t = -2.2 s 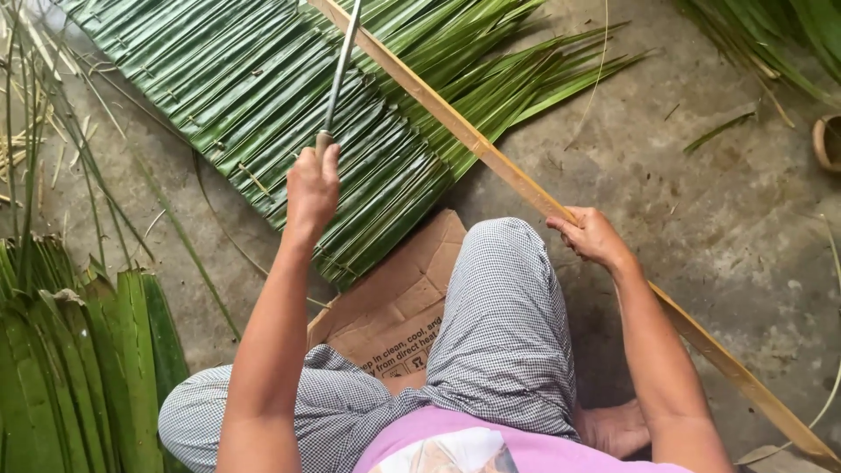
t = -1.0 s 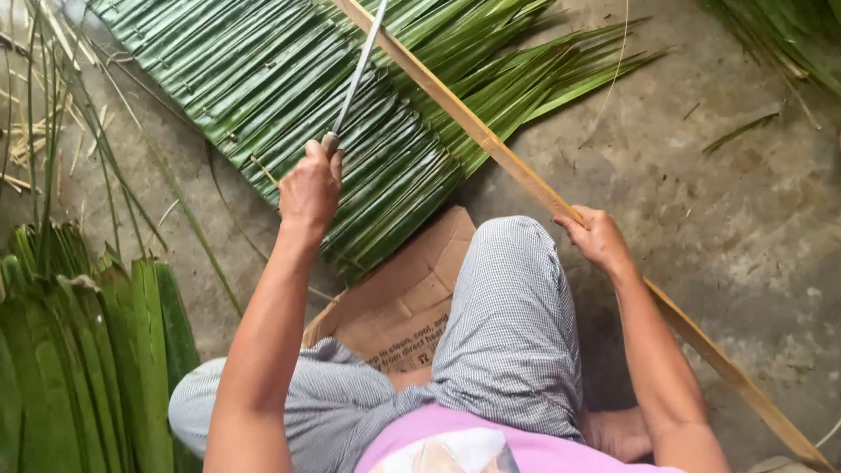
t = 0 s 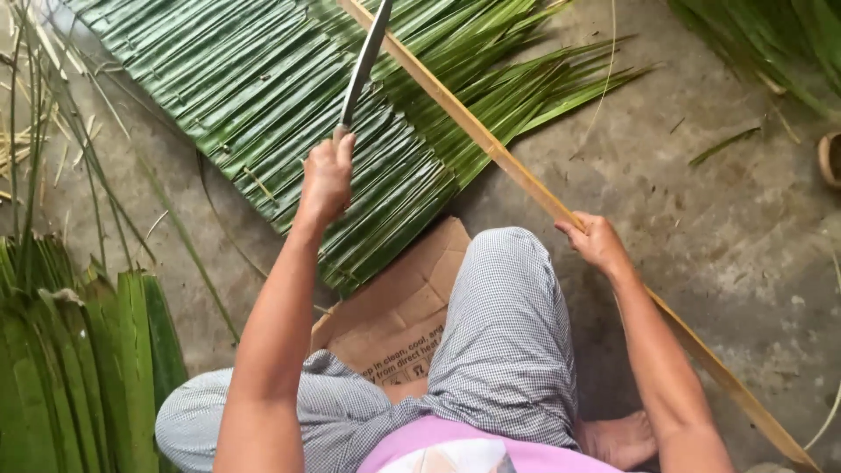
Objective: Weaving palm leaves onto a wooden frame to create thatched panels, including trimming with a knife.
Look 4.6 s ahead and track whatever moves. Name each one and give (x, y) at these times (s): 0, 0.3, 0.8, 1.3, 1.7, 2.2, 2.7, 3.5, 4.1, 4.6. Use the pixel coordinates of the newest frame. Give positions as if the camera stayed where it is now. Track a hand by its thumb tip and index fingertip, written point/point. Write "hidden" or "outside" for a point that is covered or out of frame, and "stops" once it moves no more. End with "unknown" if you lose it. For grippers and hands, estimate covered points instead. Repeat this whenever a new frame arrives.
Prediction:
machete knife: (364, 66) (360, 62) (362, 74) (313, 49) (364, 66) (332, 52) (335, 53) (363, 61) (358, 66) (338, 53)
left hand: (355, 135)/(349, 158) (350, 131)/(341, 157) (348, 134)/(354, 166) (328, 103)/(332, 108) (348, 139)/(349, 167) (349, 102)/(329, 117) (327, 112)/(328, 146) (353, 123)/(343, 151) (346, 132)/(332, 152) (345, 111)/(332, 137)

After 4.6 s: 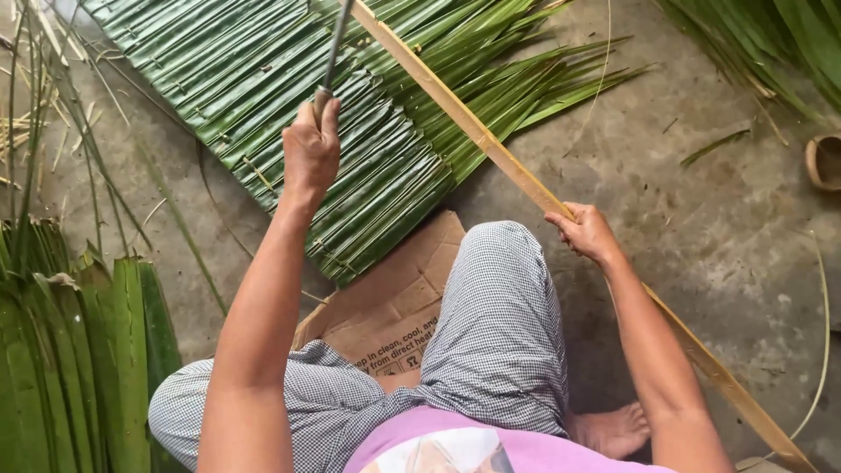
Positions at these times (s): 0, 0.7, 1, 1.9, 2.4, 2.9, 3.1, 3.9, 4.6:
machete knife: (336, 42) (354, 51) (354, 58) (366, 60) (321, 27) (354, 50) (359, 56) stops
left hand: (343, 101)/(329, 128) (346, 114)/(328, 139) (347, 122)/(334, 143) (347, 134)/(324, 138) (328, 74)/(327, 87) (330, 120)/(328, 149) (339, 133)/(329, 159) (335, 128)/(336, 160) (347, 124)/(342, 146)

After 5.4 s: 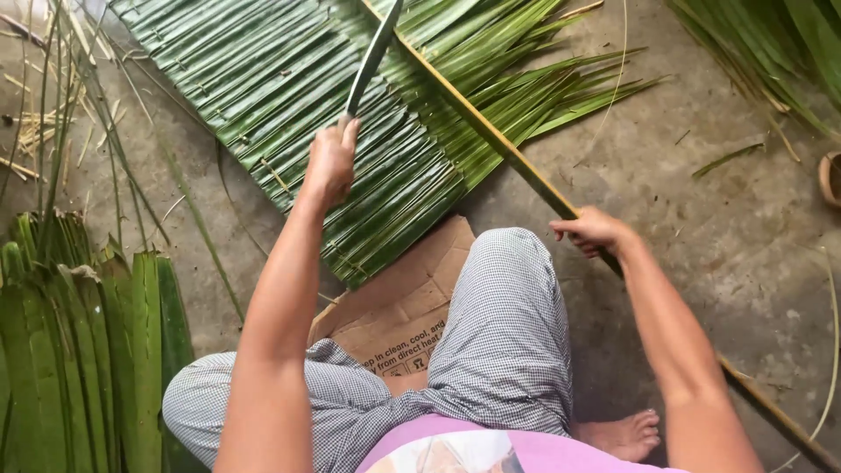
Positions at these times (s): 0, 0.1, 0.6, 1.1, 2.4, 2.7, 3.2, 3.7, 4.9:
machete knife: (374, 55) (377, 64) (371, 57) (374, 78) (327, 29) (375, 74) (323, 35) (378, 65) (355, 46)
long bamboo strip: (565, 210) (556, 216) (562, 216) (543, 215) (553, 212) (548, 211) (558, 216) stops
left hand: (358, 122)/(355, 146) (354, 132)/(355, 163) (362, 125)/(350, 150) (344, 153)/(321, 148) (336, 79)/(329, 97) (339, 146)/(323, 148) (333, 74)/(327, 108) (340, 135)/(315, 139) (346, 113)/(345, 135)
right hand: (552, 224)/(561, 239) (548, 237)/(557, 252) (548, 230)/(554, 244) (541, 242)/(549, 253) (546, 230)/(552, 244) (546, 238)/(556, 250) (547, 234)/(552, 248) (548, 234)/(555, 247) (552, 240)/(555, 250)

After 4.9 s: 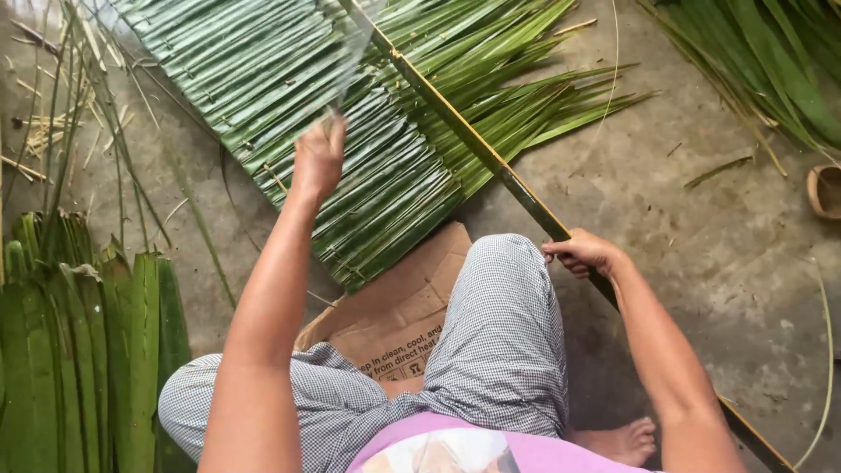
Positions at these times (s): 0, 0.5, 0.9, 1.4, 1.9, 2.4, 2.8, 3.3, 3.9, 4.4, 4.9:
machete knife: (355, 55) (343, 51) (373, 76) (348, 46) (379, 82) (378, 79) (368, 55) (391, 71) (384, 63) (399, 89) (360, 58)
long bamboo strip: (555, 229) (559, 226) (552, 225) (550, 227) (555, 227) (555, 224) (564, 225) (577, 218) (577, 224) (566, 229) (565, 222)
left hand: (345, 119)/(343, 141) (339, 105)/(344, 142) (349, 135)/(347, 179) (358, 99)/(349, 126) (355, 144)/(359, 179) (369, 156)/(358, 175) (351, 121)/(352, 159) (368, 143)/(369, 172) (379, 138)/(363, 164) (365, 166)/(346, 171) (362, 117)/(351, 146)
right hand: (546, 249)/(549, 259) (549, 245)/(553, 257) (544, 247)/(550, 260) (540, 245)/(548, 260) (545, 245)/(551, 259) (550, 247)/(558, 259) (558, 246)/(564, 263) (571, 240)/(578, 255) (567, 244)/(573, 260) (557, 248)/(565, 263) (559, 240)/(565, 254)

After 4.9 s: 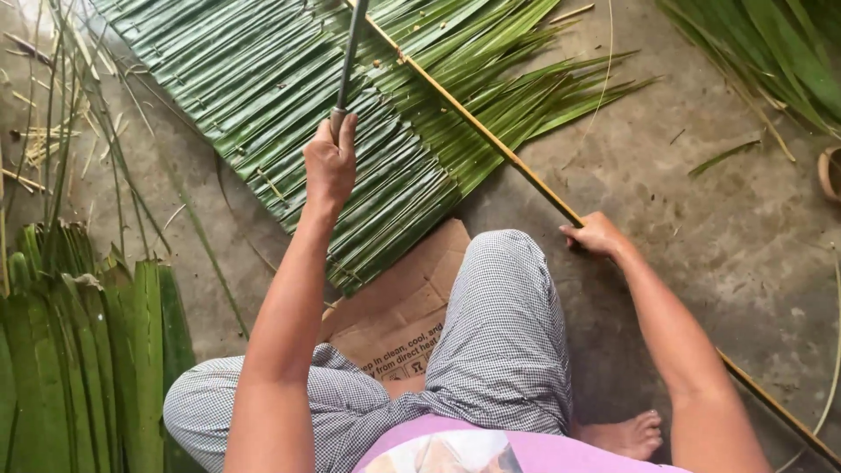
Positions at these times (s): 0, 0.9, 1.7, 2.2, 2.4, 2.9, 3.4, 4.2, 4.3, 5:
machete knife: (351, 53) (391, 77) (383, 71) (384, 74) (385, 69) (411, 94) (406, 95) (410, 91) (411, 90) (415, 111)
long bamboo strip: (568, 213) (611, 179) (641, 130) (662, 80) (678, 60) (698, 15) (687, 18) (671, 21) (680, 45) (728, 43)
left hand: (355, 112)/(346, 143) (374, 149)/(363, 172) (364, 144)/(360, 171) (365, 144)/(363, 169) (368, 143)/(367, 156) (384, 159)/(382, 176) (387, 158)/(380, 186) (384, 151)/(377, 178) (385, 150)/(379, 176) (389, 159)/(373, 169)
right hand: (562, 231)/(568, 245) (610, 195)/(616, 195) (662, 148)/(652, 150) (682, 93)/(679, 88) (686, 72)/(697, 68) (753, 43)/(761, 27) unknown

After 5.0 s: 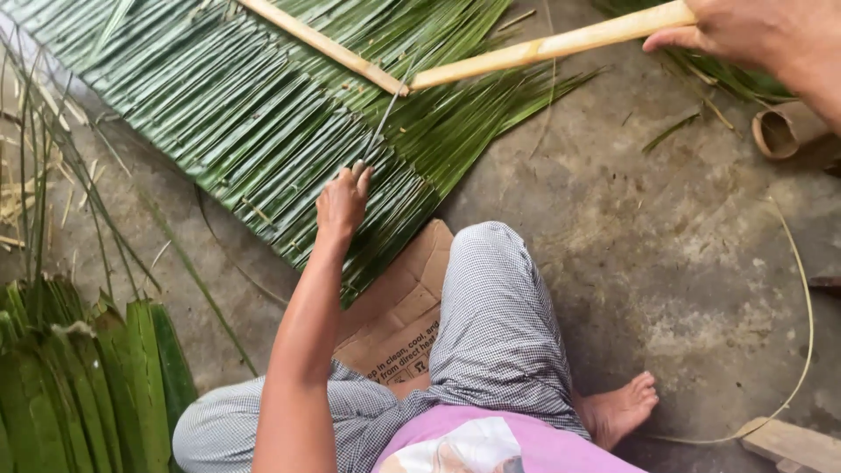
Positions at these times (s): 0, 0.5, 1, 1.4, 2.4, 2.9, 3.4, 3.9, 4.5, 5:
machete knife: (386, 116) (333, 78) (287, 88) (286, 84) (551, 94) (809, 316) (822, 361) outside outside hidden
long bamboo strip: (664, 17) (577, 13) (552, 72) (493, 125) (461, 122) stops
left hand: (368, 165)/(353, 177) (332, 160)/(331, 185) (301, 160)/(303, 186) (297, 161)/(300, 182) (466, 157)/(478, 195) (401, 177)/(410, 186) (385, 187)/(393, 194) (352, 195)/(359, 202) (324, 190)/(336, 199) (303, 210)/(316, 214)
right hand: (652, 29)/(703, 22) (563, 30)/(616, 29) (425, 55)/(468, 58) (382, 91)/(396, 68) (487, 181)/(488, 185) (735, 318)/(739, 325) (746, 349)/(747, 360) (804, 389)/(802, 395) outside outside

